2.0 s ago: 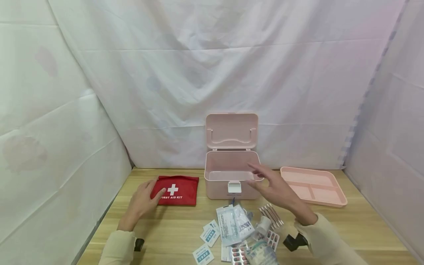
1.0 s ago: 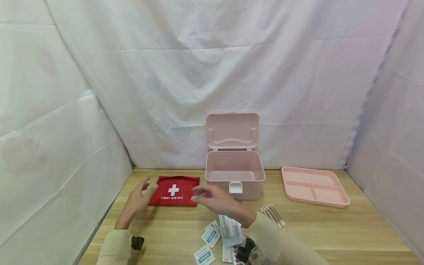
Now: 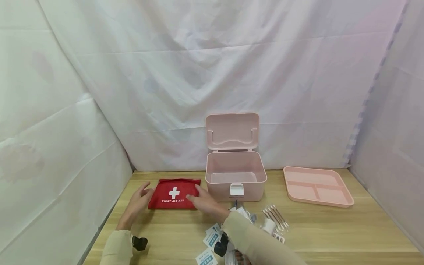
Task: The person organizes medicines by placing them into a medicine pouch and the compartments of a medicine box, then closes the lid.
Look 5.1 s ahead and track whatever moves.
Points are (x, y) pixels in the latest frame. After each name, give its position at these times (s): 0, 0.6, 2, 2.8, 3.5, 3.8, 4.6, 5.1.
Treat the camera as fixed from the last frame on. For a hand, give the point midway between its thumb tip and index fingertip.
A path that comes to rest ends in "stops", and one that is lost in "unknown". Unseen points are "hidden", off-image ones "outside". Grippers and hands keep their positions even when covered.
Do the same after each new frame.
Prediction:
red first aid pouch: (175, 194) (175, 194) (171, 204) (177, 207) (187, 208) (190, 210) (188, 208) (187, 208)
left hand: (150, 186) (149, 187) (147, 191) (155, 193) (168, 197) (172, 201) (174, 203) (176, 206)
right hand: (190, 191) (192, 189) (191, 198) (198, 203) (210, 204) (212, 202) (194, 206) (190, 216)

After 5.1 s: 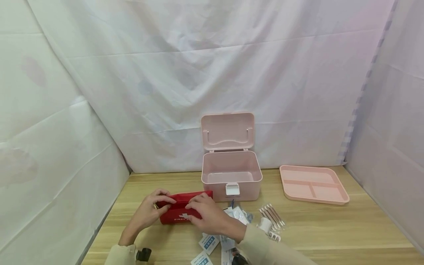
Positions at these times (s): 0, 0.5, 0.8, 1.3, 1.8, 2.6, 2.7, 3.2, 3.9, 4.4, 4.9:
flat white dressing packet: (228, 241) (228, 241) (228, 241) (228, 241) (228, 241) (228, 241) (228, 241) (227, 227) (231, 224) (233, 226) (228, 215)
right hand: (186, 216) (186, 221) (185, 227) (190, 224) (214, 210) (232, 218) (232, 219) (230, 222) (233, 217) (231, 214) (228, 205)

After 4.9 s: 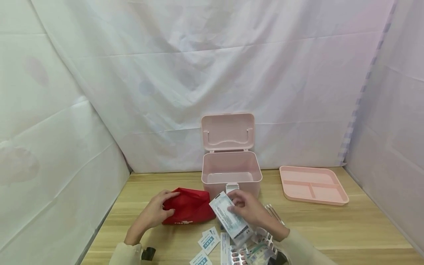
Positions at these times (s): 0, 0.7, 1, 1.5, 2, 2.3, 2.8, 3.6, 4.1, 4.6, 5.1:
flat white dressing packet: (229, 214) (207, 197) (199, 189) (186, 185) (183, 189) (181, 195) (179, 200) (173, 204) (173, 205) (174, 206) hidden
right hand: (227, 205) (207, 189) (199, 182) (186, 179) (182, 185) (182, 192) (179, 198) (179, 211) (179, 213) (181, 214) (185, 206)

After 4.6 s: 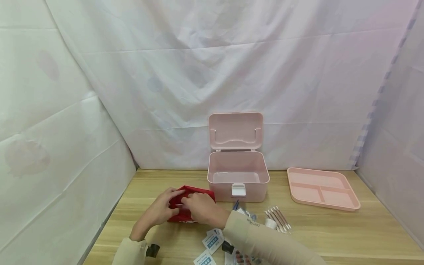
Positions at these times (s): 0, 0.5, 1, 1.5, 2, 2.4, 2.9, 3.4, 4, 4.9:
white gauze pack with blue label: (240, 229) (240, 229) (240, 229) (240, 229) (246, 234) (247, 230) (247, 231) (243, 241) (225, 234) (201, 208)
right hand: (186, 213) (191, 206) (229, 209) (242, 213) (240, 221) (241, 216) (239, 214) (233, 214) (226, 208) (208, 189)

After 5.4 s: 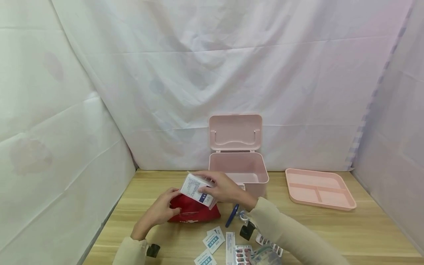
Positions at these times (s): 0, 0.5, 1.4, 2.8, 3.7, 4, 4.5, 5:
white gauze pack with blue label: (199, 190) (188, 190) (188, 201) (186, 210) (192, 208) stops
right hand: (194, 184) (185, 187) (187, 201) (185, 215) (201, 202) (211, 203) (233, 203) (252, 205)

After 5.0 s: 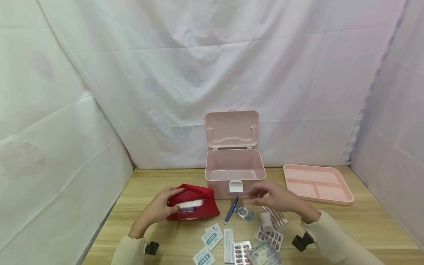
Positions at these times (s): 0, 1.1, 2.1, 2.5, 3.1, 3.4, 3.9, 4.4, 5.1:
white bandage roll: (266, 222) (266, 222) (267, 222) (265, 216) (253, 210) (240, 204) (215, 193) (197, 194) (190, 203)
right hand: (249, 202) (265, 218) (265, 223) (263, 216) (251, 211) (237, 205) (212, 193) (194, 193) (186, 206)

